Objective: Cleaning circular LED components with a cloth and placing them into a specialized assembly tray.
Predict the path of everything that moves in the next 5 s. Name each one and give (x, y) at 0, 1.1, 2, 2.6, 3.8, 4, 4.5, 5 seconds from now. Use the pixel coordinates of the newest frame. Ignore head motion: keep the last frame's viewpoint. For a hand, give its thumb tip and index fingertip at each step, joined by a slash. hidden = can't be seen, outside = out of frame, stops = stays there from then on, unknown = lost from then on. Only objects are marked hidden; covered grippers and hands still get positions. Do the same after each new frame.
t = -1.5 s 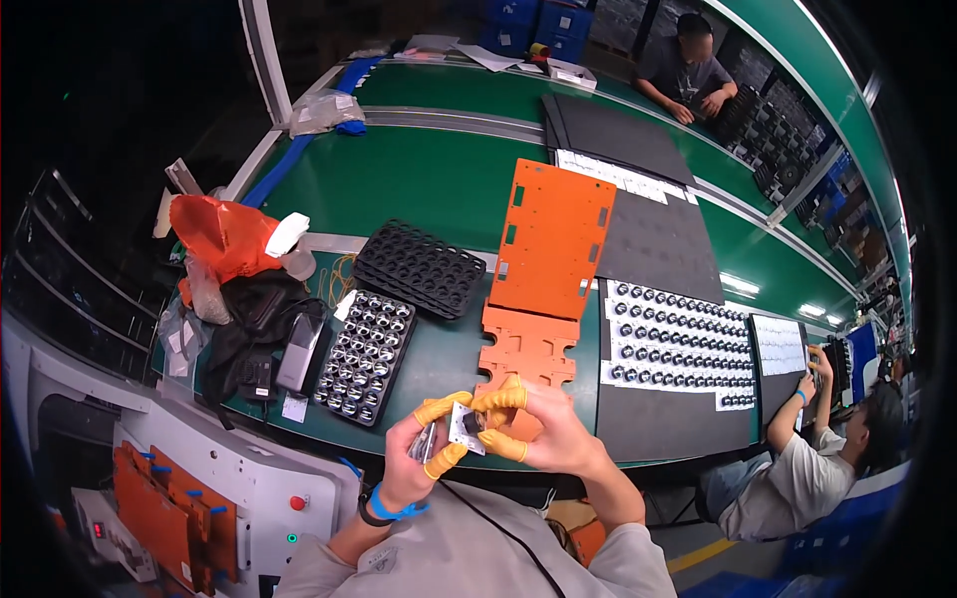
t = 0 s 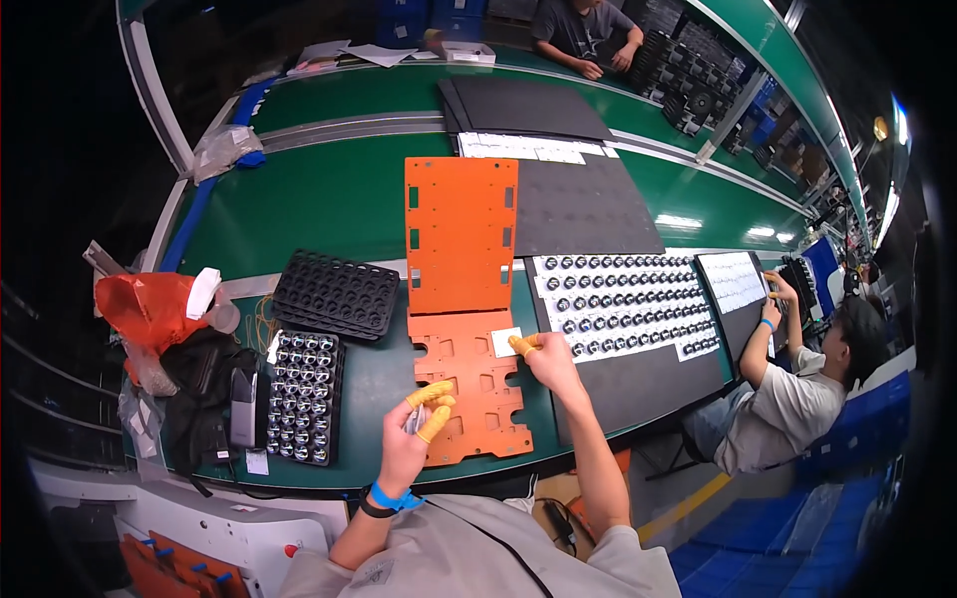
white square LED board: hidden (400, 498) (433, 441) (449, 443) (506, 379) stops
white square LED board: (417, 420) (396, 508) (410, 453) (424, 450) (436, 451) (430, 440) (399, 476) (390, 473)
round black LED lens: hidden (331, 401) (443, 442) (458, 442) hidden hidden hidden hidden
left hand: (447, 411)/(446, 386) (396, 480)/(421, 465) (458, 463)/(435, 416) (473, 462)/(453, 418) (475, 443)/(460, 415) (449, 453)/(442, 409) (398, 458)/(403, 429) (377, 449)/(402, 441)
right hand: (512, 340)/(521, 350) (328, 413)/(346, 401) (452, 450)/(449, 430) (465, 448)/(468, 437) (509, 377)/(531, 397) (514, 376)/(533, 382) (340, 393)/(352, 384) (335, 399)/(351, 383)

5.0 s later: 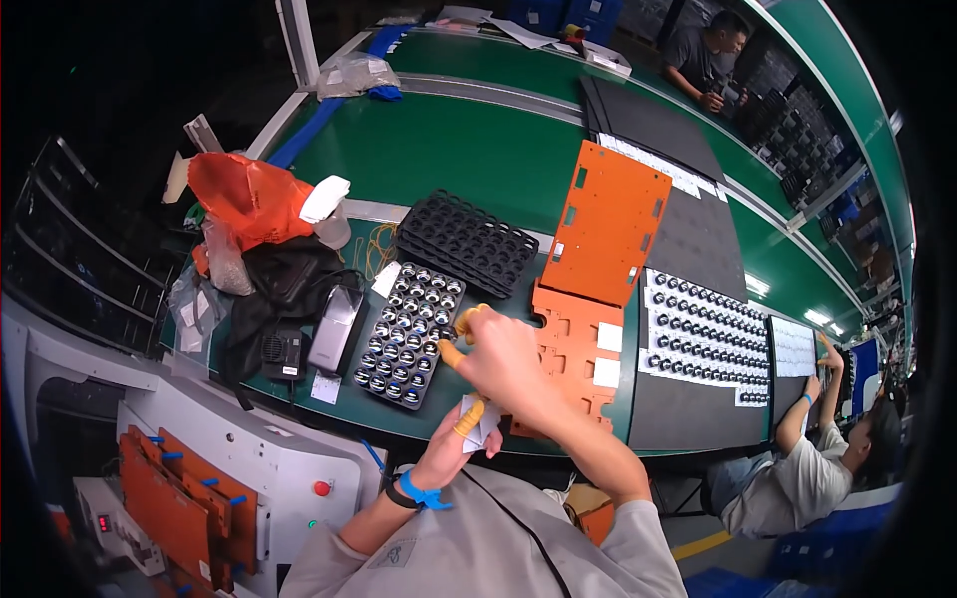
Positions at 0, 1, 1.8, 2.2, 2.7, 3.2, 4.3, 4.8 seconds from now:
white square LED board: (478, 419) (536, 396) (551, 410) (552, 412) (555, 416) (555, 401) (593, 411) (597, 410)
white square LED board: (473, 434) (498, 405) (507, 420) (508, 420) (515, 423) (517, 408) (513, 411) (479, 426)
round black LED lens: (458, 338) (537, 390) (553, 402) (554, 402) (555, 408) (556, 396) hidden hidden
left hand: (469, 407)/(494, 405) (535, 413)/(522, 369) (556, 435)/(544, 382) (553, 437)/(546, 385) (557, 440)/(555, 391) (524, 386)/(542, 380) (514, 382)/(539, 387) (488, 439)/(498, 402)
right hand: (447, 346)/(468, 334) (543, 399)/(542, 390) (560, 407)/(559, 396) (561, 408)/(562, 396) (560, 414)/(561, 404) (558, 423)/(564, 382) (602, 413)/(601, 418) (494, 353)/(507, 337)

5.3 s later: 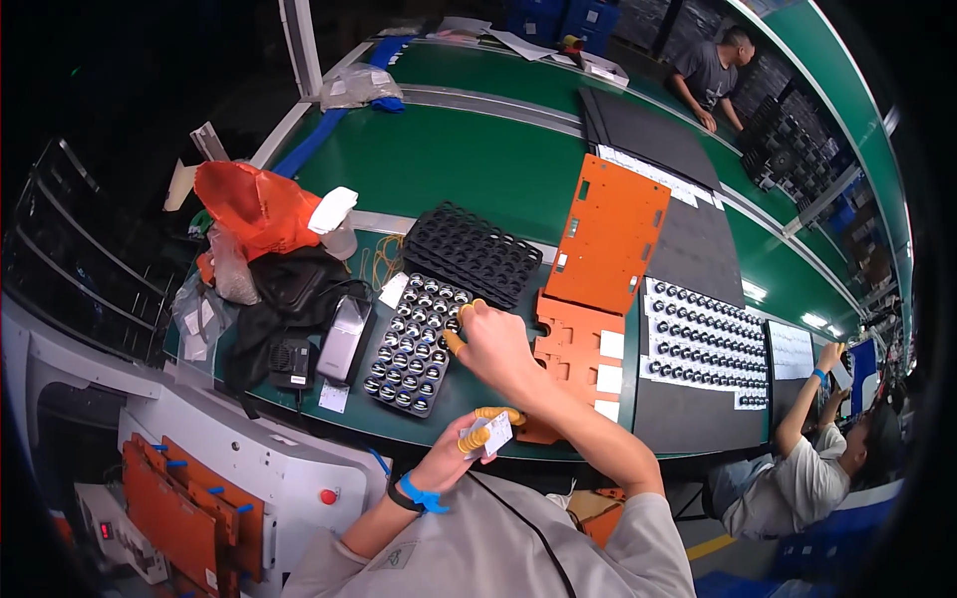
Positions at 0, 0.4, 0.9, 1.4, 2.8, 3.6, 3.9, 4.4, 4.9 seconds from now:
white square LED board: (496, 432) (523, 401) (556, 402) (572, 395) (540, 329) (554, 330) stops
white square LED board: hidden hidden hidden hidden hidden hidden (490, 434) (490, 413) (508, 383)
white square LED board: (476, 441) (487, 405) (512, 419) (519, 410) hidden (502, 419) (481, 448) (476, 433) (494, 409)
round black LED lens: (453, 324) (537, 370) (552, 393) (563, 389) hidden hidden hidden hidden hidden
round black LED lens: hidden hidden hidden hidden hidden hidden hidden (454, 308) (540, 337)
left hand: (486, 427)/(503, 414) (510, 415)/(510, 371) (557, 424)/(544, 375) (562, 416)/(549, 373) (519, 328)/(505, 326) (528, 425)/(529, 398) (490, 428)/(521, 412) (470, 399)/(508, 385) (494, 387)/(514, 359)
right hand: (451, 337)/(470, 324) (538, 381)/(539, 362) (560, 403)/(561, 389) (571, 400)/(573, 380) (574, 410)/(588, 370) (497, 337)/(499, 327) (448, 324)/(473, 318) (451, 315)/(472, 310) (541, 350)/(544, 335)

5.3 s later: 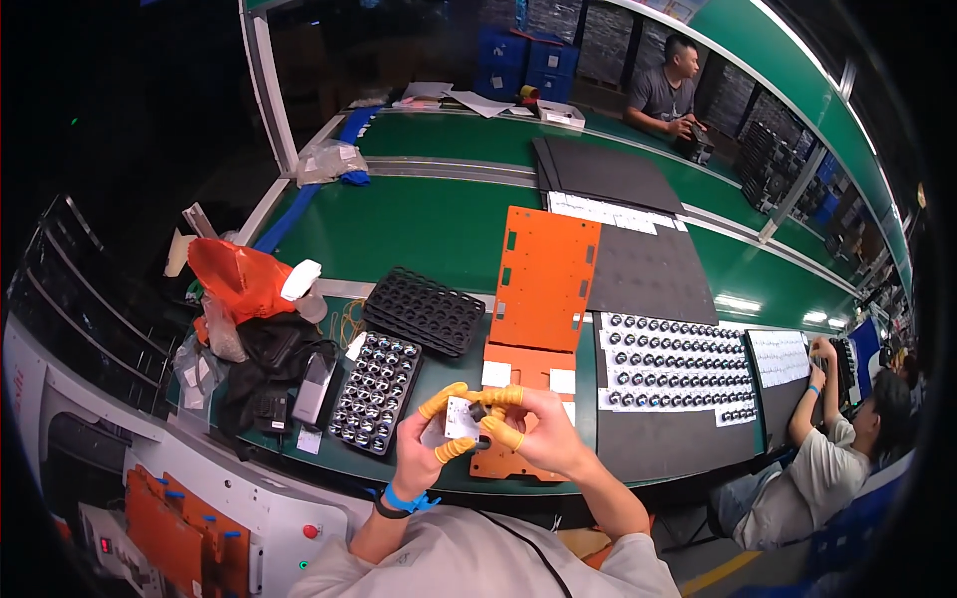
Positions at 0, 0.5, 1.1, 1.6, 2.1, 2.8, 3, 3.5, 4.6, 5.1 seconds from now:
white square LED board: (462, 420) (476, 418) (481, 406) (511, 414) (468, 400) (491, 408) hidden hidden (495, 406) (495, 406)
white square LED board: (435, 434) (444, 440) (452, 421) hidden hidden hidden hidden hidden (453, 438) (462, 435)
round black LED lens: hidden hidden hidden hidden hidden hidden hidden (417, 342) (524, 403) (483, 427)
left hand: (474, 441)/(460, 386) (488, 430)/(470, 389) (495, 417)/(479, 386) (502, 419)/(500, 407) (462, 398)/(449, 404) (481, 409)/(467, 407) (478, 408)/(466, 412) (481, 409)/(470, 412) (445, 402)/(475, 398) (431, 398)/(481, 384)
right hand: (486, 423)/(479, 401) (485, 415)/(488, 405) (498, 428)/(493, 400) (509, 421)/(508, 401) (545, 419)/(535, 402) (496, 433)/(490, 412) (444, 383)/(444, 366) (417, 348)/(423, 334) (522, 416)/(523, 393) (489, 439)/(485, 418)

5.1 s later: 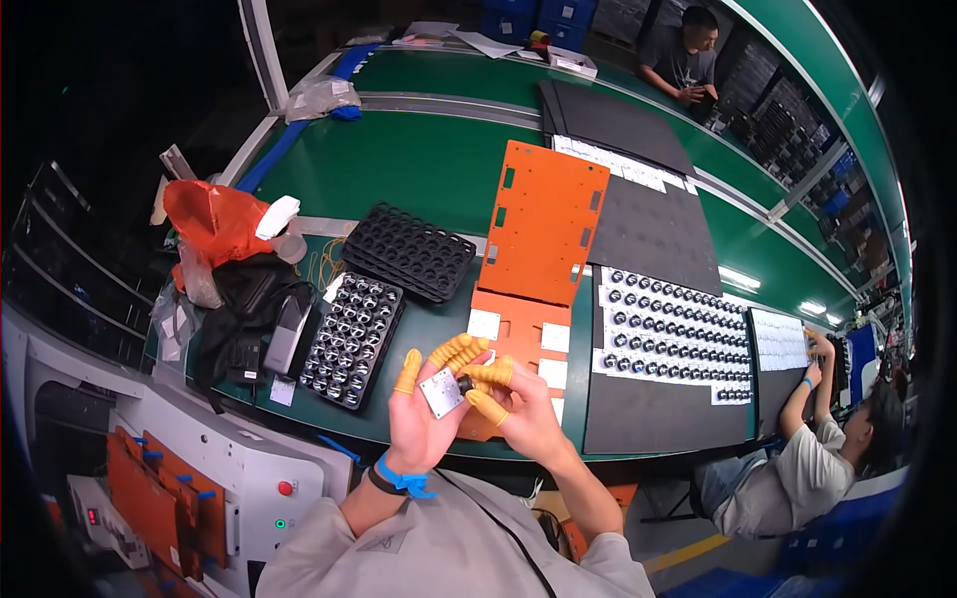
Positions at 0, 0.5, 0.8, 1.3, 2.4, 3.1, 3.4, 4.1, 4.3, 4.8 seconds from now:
orange hinged assembly tray: (517, 359) (517, 359) (517, 359) (517, 359) (517, 359) (517, 359) (517, 359) (521, 332) (519, 368) (516, 365)
white square LED board: (441, 393) (445, 398) (447, 403) (458, 398) (503, 417) (461, 401) (472, 401) (469, 398) hidden hidden
left hand: (409, 349)/(465, 336) (432, 364)/(470, 338) (434, 370)/(469, 340) (400, 380)/(452, 332) (492, 429)/(490, 412) (449, 398)/(437, 399) (464, 400)/(449, 401) (465, 396)/(444, 404) (453, 379)/(448, 415) (455, 411)/(430, 419)
right hand: (471, 398)/(468, 375) (468, 397)/(464, 382) (461, 404)/(462, 386) (458, 422)/(462, 382) (496, 429)/(494, 418) (571, 404)/(556, 395) (571, 406)/(557, 404) (593, 264)/(605, 239) (557, 409)/(568, 374) (510, 466)/(563, 392)

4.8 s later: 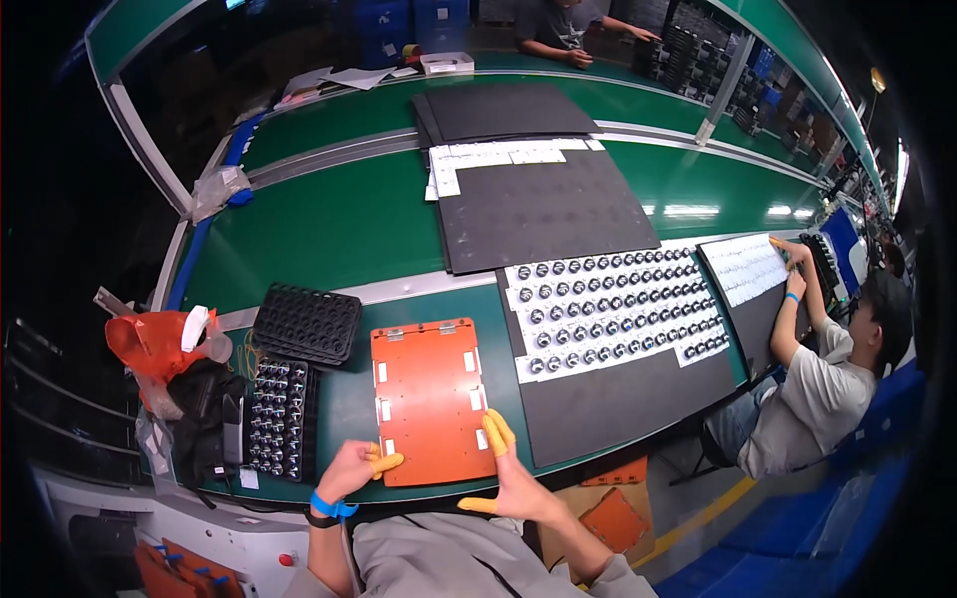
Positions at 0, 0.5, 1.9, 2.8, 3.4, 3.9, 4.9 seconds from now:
orange hinged assembly tray: (431, 404) (432, 408) (176, 554) hidden hidden hidden hidden
left hand: (398, 458)/(378, 472) (400, 467)/(392, 471) outside unknown
right hand: (459, 502)/(488, 416) (466, 450)/(489, 405) outside/(211, 561) unknown

